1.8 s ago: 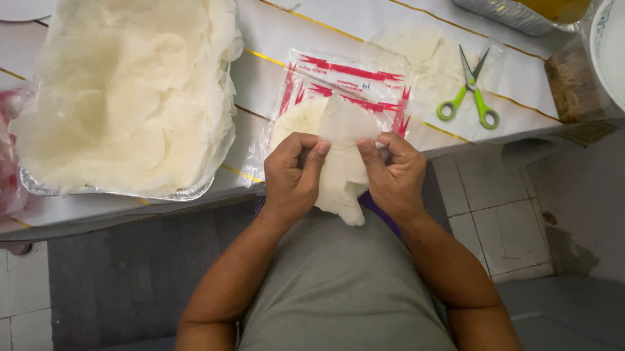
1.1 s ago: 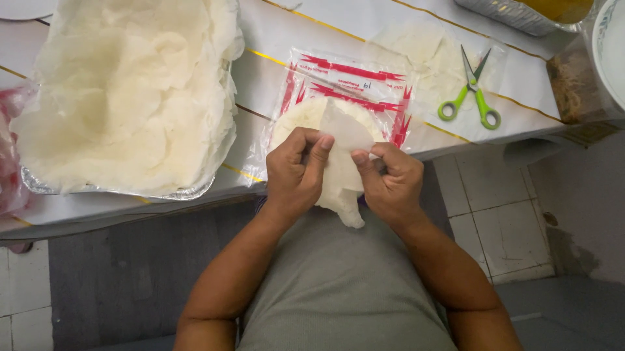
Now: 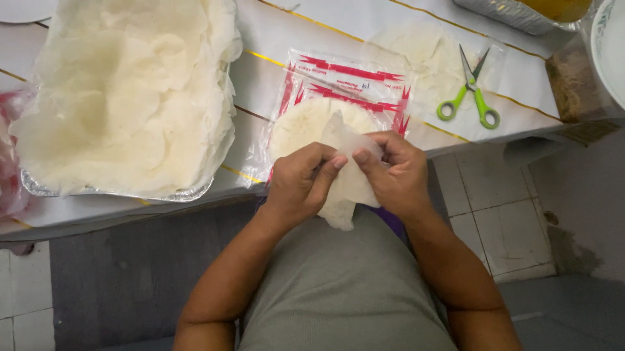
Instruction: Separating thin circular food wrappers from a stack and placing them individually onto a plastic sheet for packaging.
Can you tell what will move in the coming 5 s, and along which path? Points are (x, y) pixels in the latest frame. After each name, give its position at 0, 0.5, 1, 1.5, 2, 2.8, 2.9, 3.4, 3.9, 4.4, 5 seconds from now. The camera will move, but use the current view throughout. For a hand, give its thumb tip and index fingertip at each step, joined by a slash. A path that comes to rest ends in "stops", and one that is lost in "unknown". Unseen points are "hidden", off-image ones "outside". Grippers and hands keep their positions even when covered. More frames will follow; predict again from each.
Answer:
thin translucent round wrapper: (350, 174) (343, 174) (343, 174) (342, 173) (336, 166) (340, 154) (341, 155) (338, 158) (337, 165) (341, 168) (331, 165)
left hand: (342, 158)/(340, 163) (326, 150)/(330, 158) (319, 148)/(325, 158) (312, 145)/(317, 155) (302, 137)/(308, 147) (308, 138)/(310, 145) (310, 138)/(311, 143) (306, 141)/(306, 143) (303, 142)/(303, 144) (323, 177)/(312, 150) (291, 134)/(295, 135)
right hand: (356, 146)/(360, 140) (359, 145)/(358, 150) (367, 145)/(363, 152) (371, 145)/(367, 151) (339, 171)/(349, 159) (370, 150)/(377, 163) (370, 147)/(378, 163) (372, 145)/(381, 161) (376, 153)/(387, 165) (377, 157)/(384, 171) (370, 166)/(371, 174)

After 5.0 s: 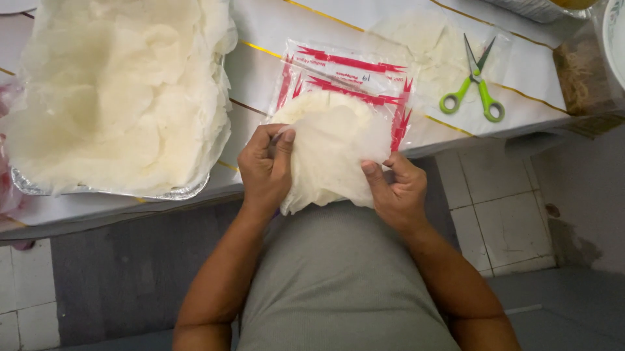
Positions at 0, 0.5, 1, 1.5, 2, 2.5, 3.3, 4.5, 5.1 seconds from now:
thin translucent round wrapper: (330, 161) (328, 162) (330, 163) (329, 165) (334, 170) (337, 176) (331, 178) (333, 180) (335, 185)
left hand: (287, 130)/(292, 130) (290, 139)/(289, 140) (285, 139)/(286, 141) (281, 140)/(281, 141) (298, 150)/(297, 149) (303, 156)/(303, 157) (297, 148)/(295, 151) (312, 167)/(298, 153) (338, 175)/(326, 140)
right hand: (370, 161)/(371, 170) (374, 163)/(373, 168) (378, 161)/(378, 167) (379, 164)/(381, 173) (378, 164)/(386, 176) (372, 152)/(373, 161) (369, 164)/(373, 171) (362, 170)/(369, 171) (353, 172)/(360, 162)

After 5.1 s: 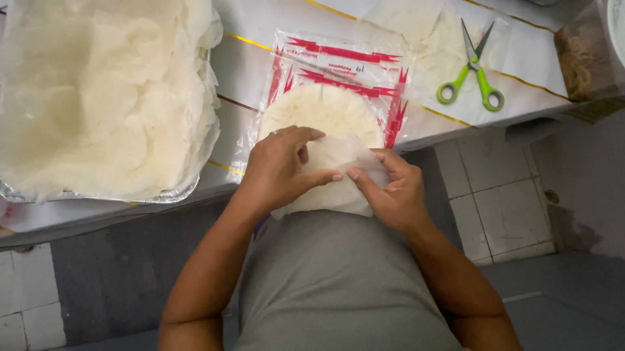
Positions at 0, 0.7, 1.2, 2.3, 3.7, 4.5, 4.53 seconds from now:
thin translucent round wrapper: (330, 183) (341, 185) (342, 184) (338, 184) (342, 181) stops
left hand: (333, 174)/(319, 137) (335, 164)/(333, 149) (335, 160)/(334, 158) (331, 163)/(332, 159) (332, 160)/(331, 162) stops

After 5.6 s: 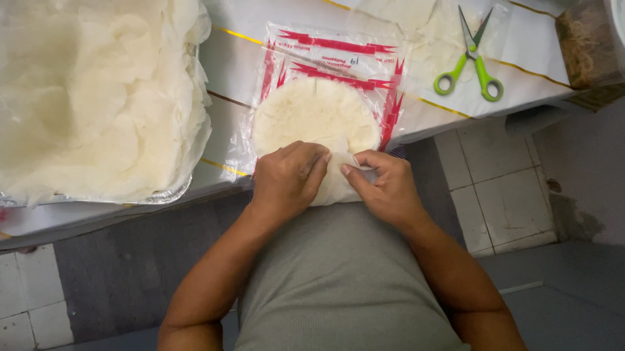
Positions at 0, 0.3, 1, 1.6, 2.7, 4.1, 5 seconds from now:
left hand: (324, 155)/(323, 151) (331, 160)/(326, 149) (325, 160)/(325, 158) (322, 156)/(323, 155) (316, 150)/(318, 151) (307, 147)/(310, 150) (312, 149)/(314, 150)
right hand: (346, 169)/(347, 171) (342, 165)/(344, 162) (348, 162)/(348, 167) (356, 159)/(356, 170) (361, 154)/(361, 164) (366, 154)/(367, 165) (356, 145)/(360, 157)

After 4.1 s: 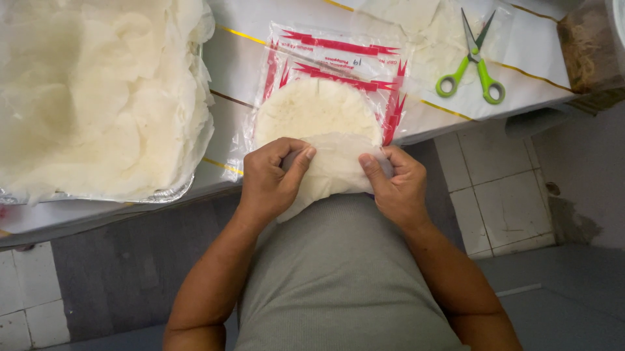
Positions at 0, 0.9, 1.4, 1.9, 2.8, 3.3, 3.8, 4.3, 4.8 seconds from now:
left hand: (310, 147)/(313, 150) (315, 149)/(316, 150) (319, 155)/(317, 153) (321, 160)/(319, 155) (317, 157)/(318, 153) stops
right hand: (369, 154)/(369, 165) (359, 145)/(363, 157) (358, 145)/(362, 155) (356, 146)/(361, 155) (359, 149)/(362, 160) (359, 148)/(362, 158) (359, 148)/(362, 160) (358, 150)/(360, 160) (355, 154)/(359, 163)

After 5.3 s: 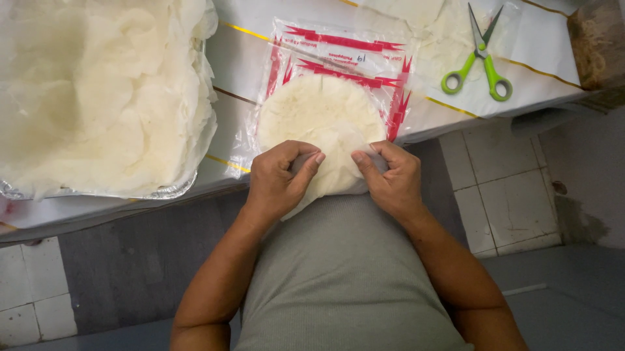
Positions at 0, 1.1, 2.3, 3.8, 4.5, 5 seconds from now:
thin translucent round wrapper: (336, 166) (335, 166) (334, 167) (347, 172) (345, 152) (347, 151)
left hand: (318, 151)/(320, 152) (317, 151)/(319, 151) (317, 151)/(317, 149) (333, 169)/(328, 137) (336, 141)/(328, 136) (332, 128)/(329, 133)
right hand: (359, 151)/(364, 160) (359, 154)/(361, 164) (354, 154)/(359, 163) (361, 141)/(361, 134) (363, 124)/(368, 121) (360, 112)/(371, 114)

